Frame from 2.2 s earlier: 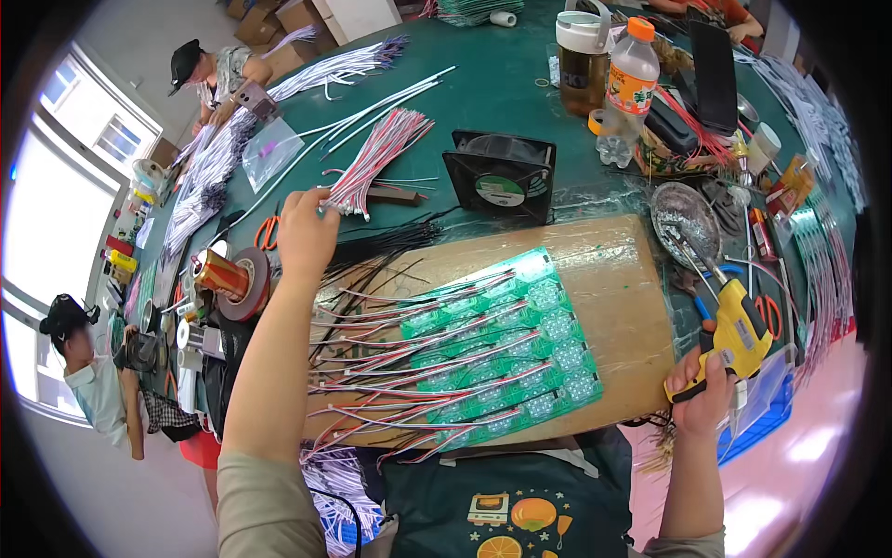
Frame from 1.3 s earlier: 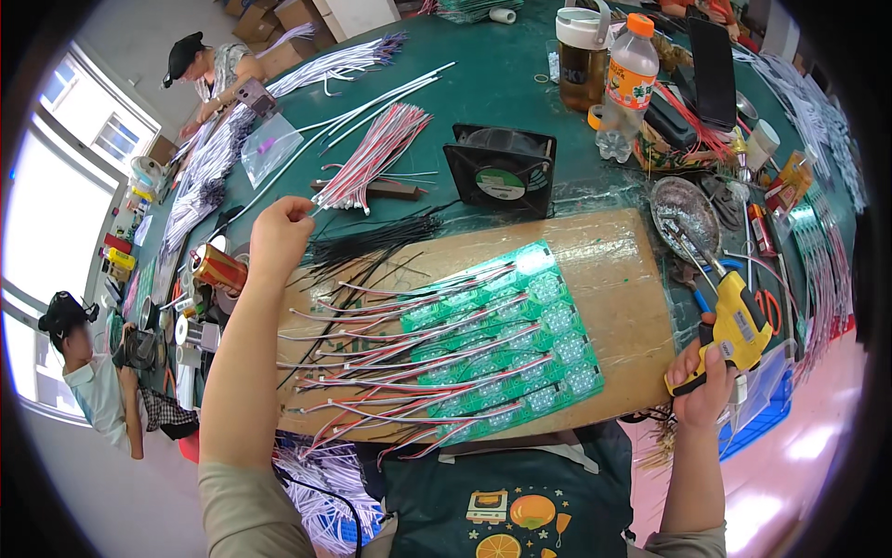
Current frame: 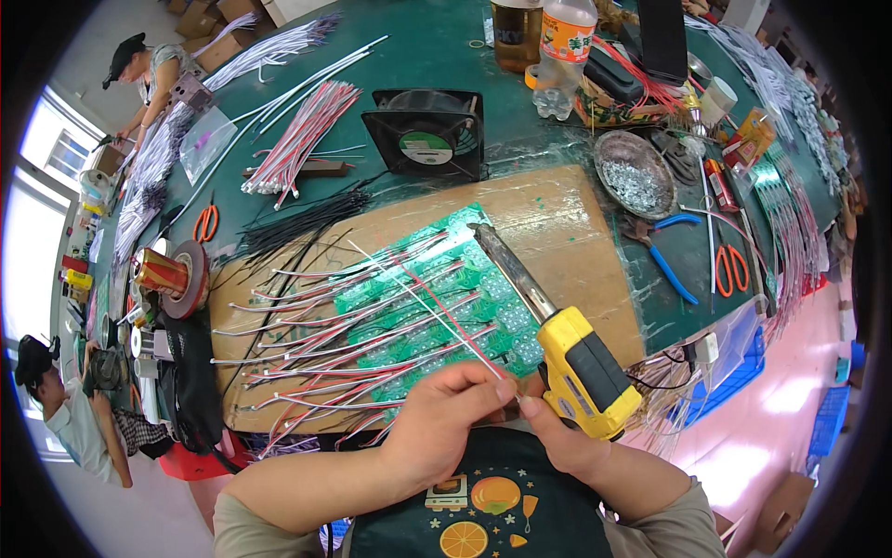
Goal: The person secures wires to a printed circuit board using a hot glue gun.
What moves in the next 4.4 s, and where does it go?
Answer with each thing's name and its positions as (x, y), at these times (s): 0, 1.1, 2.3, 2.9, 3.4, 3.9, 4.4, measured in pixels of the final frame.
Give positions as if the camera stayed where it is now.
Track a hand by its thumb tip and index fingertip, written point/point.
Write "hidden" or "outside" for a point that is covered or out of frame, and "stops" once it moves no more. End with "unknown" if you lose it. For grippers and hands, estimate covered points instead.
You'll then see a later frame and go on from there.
yellow soldering gun: (583, 370) (632, 413) (628, 447) stops
red and white connector wire: (435, 310) (311, 303) (361, 372) stops
left hand: (504, 389)/(505, 388) (466, 395)/(477, 370) (480, 382)/(504, 363) stops
right hand: (523, 407)/(529, 390) (582, 450)/(588, 414) (592, 474)/(598, 473) stops

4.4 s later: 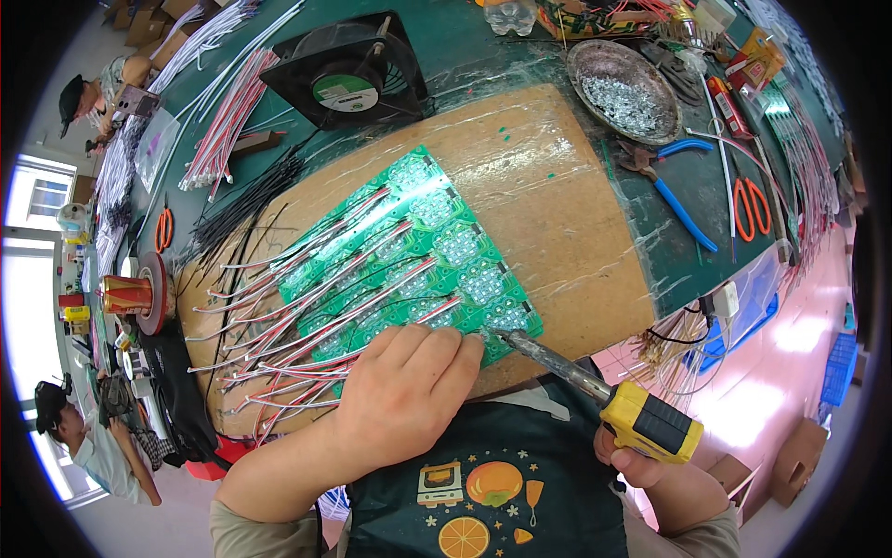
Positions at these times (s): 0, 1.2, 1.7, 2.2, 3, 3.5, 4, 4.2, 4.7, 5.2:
yellow soldering gun: (645, 421) (639, 423) (646, 423) (646, 425) (637, 425) (648, 422) (768, 287) (778, 202) (693, 134) (696, 166)
green circuit board with wires: (410, 268) (410, 268) (410, 268) (410, 268) (410, 268) (410, 268) (410, 268) (410, 268) (416, 288) (421, 286)
red and white connector wire: (311, 372) hidden (311, 374) (312, 375) (313, 386) (313, 386) (317, 385) (317, 385) (403, 376) (403, 376)
right hand: (601, 456)/(607, 455) (596, 458)/(603, 456) (601, 455)/(606, 456) (599, 458)/(605, 456) (597, 457)/(604, 457) (603, 456)/(610, 458) (712, 300)/(725, 259) (747, 225)/(725, 196) (698, 145)/(678, 170) (703, 235)/(718, 212)

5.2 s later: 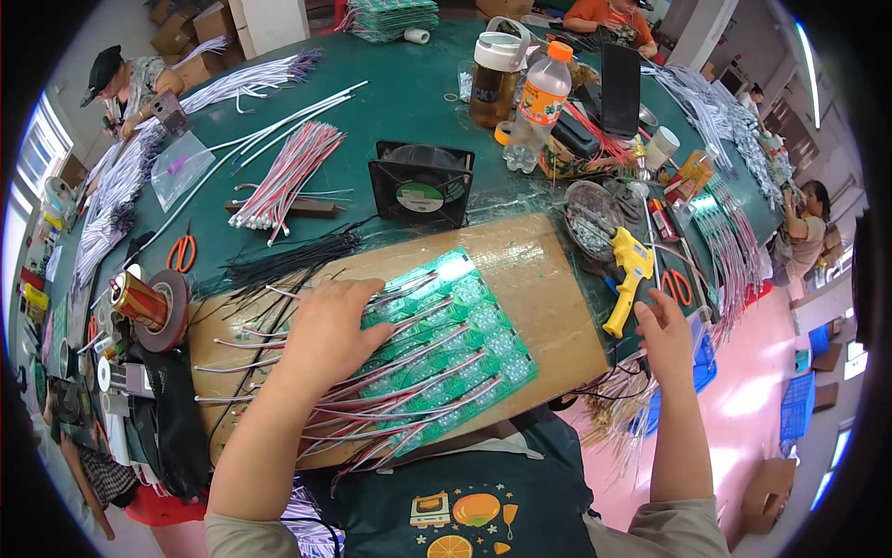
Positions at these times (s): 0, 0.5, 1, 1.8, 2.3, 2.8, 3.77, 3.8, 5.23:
green circuit board with wires: (438, 349) (438, 347) (434, 305) (432, 56) (581, 141) (649, 131) (823, 154) (822, 156) (722, 228)
left hand: (385, 329)/(376, 285) (383, 327)/(378, 284) (336, 291)/(328, 245) (188, 35)/outside (457, 134)/(518, 99) (569, 190)/(580, 181) (419, 237)/(437, 228) (417, 239)/(436, 230) (315, 402)/(311, 388)
right hand: (639, 308)/(649, 293) (534, 375)/(533, 357) (583, 322)/(576, 308) (470, 532)/(432, 487) (559, 371)/(559, 309) (638, 306)/(631, 269) (827, 261)/(828, 250) (828, 264)/(829, 253) (729, 279)/(727, 273)

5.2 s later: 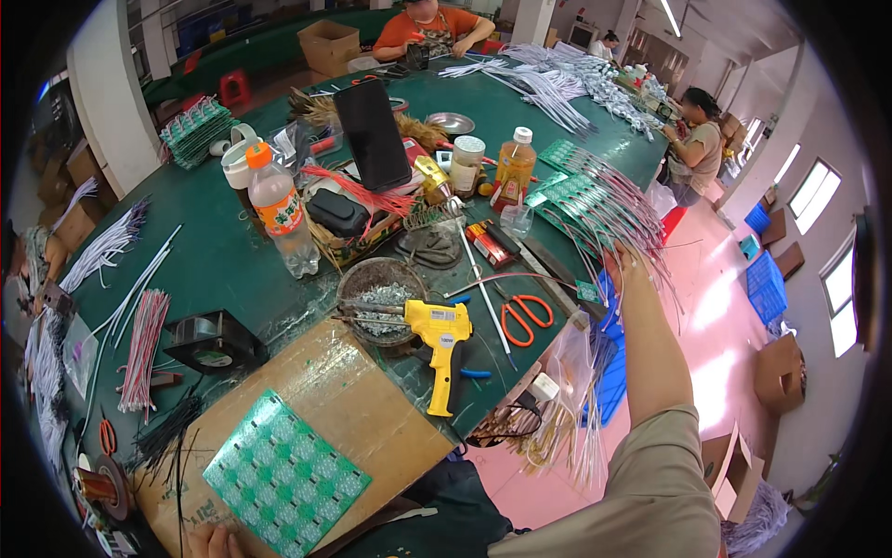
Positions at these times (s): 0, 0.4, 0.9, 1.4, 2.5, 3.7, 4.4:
green circuit board with wires: (578, 206) (575, 205) (570, 205) (565, 191) stops
left hand: (229, 536)/(220, 526) (231, 533)/(224, 525) (230, 535)/(222, 525) (229, 535)/(222, 526) (221, 536)/(216, 528) (197, 524)/(191, 521) (191, 529)/(187, 522)
right hand: (615, 249)/(611, 243) (613, 238)/(608, 237) (612, 237)/(609, 238) (641, 254)/(637, 261) (645, 287)/(632, 273) (370, 467)/(363, 446) (374, 465)/(366, 446)

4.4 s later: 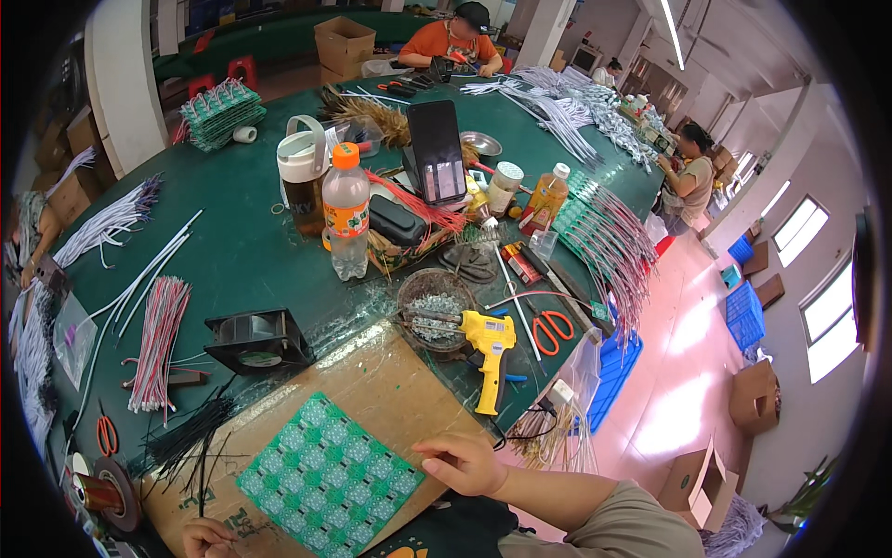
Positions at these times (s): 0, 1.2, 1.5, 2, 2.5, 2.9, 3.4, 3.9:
yellow soldering gun: (489, 338) (489, 338) (489, 338) (502, 322) (500, 325) (514, 320) (474, 374) (463, 370)
bare green circuit board: (329, 477) (329, 477) (329, 477) (329, 477) (329, 477) (322, 484) (330, 476) (376, 456)
short black wire: hidden (235, 449) (245, 445) (250, 488) (259, 533) outside (272, 551) (270, 518)
left hand: (221, 546)/(216, 539) (229, 466)/(226, 454) (236, 454)/(236, 447) (179, 463)/(173, 445) (263, 517)/(258, 510) (267, 543)/(266, 540) (265, 529)/(266, 528) (270, 524)/(269, 518)
right hand: (425, 463)/(417, 446) (456, 445)/(448, 429) (498, 409)/(484, 398) (526, 340)/(527, 338) (502, 349)/(512, 352) (512, 357)/(518, 341) (475, 427)/(473, 399) (462, 429)/(458, 386)

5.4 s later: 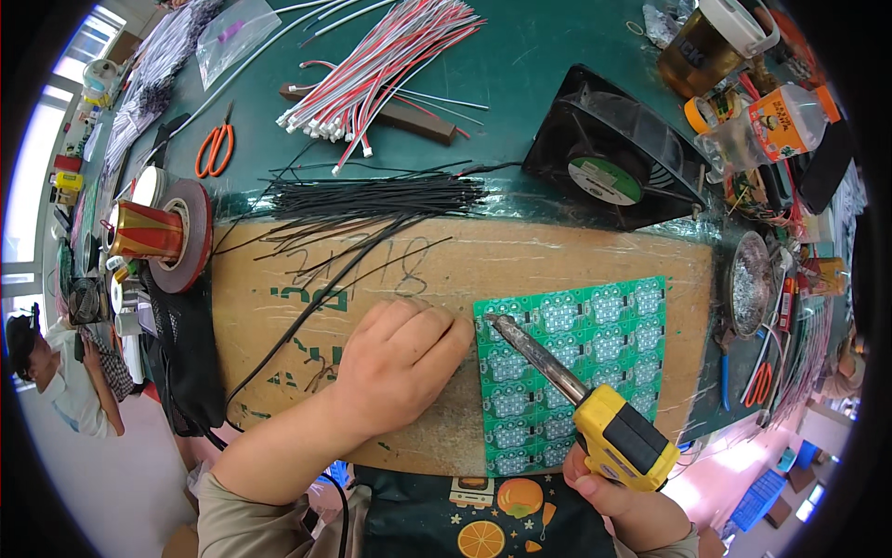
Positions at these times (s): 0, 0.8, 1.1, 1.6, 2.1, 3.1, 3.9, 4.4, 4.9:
yellow soldering gun: (620, 435) (621, 426) (620, 426) (622, 427) (619, 428) (723, 422) (634, 434) (605, 429) (603, 427)
bare green circuit board: (571, 374) (571, 374) (571, 374) (571, 374) (571, 374) (560, 374) (551, 374) stops
short black wire: (475, 321) (477, 319) (478, 319) (478, 319) (477, 320) hidden (448, 312) (451, 320) (452, 320)
left hand: (448, 352)/(464, 320) (449, 351)/(465, 318) (450, 350)/(466, 317) (450, 351)/(466, 319) (449, 350)/(465, 318) (433, 335)/(452, 321) (423, 339)/(439, 321) stops
right hand: (566, 484)/(575, 470) (569, 480)/(574, 436) (572, 477)/(575, 457) (573, 477)/(576, 460) (569, 479)/(569, 440) (677, 448)/(689, 384) (594, 493)/(590, 417) (557, 485)/(559, 437) (556, 483)/(558, 437)

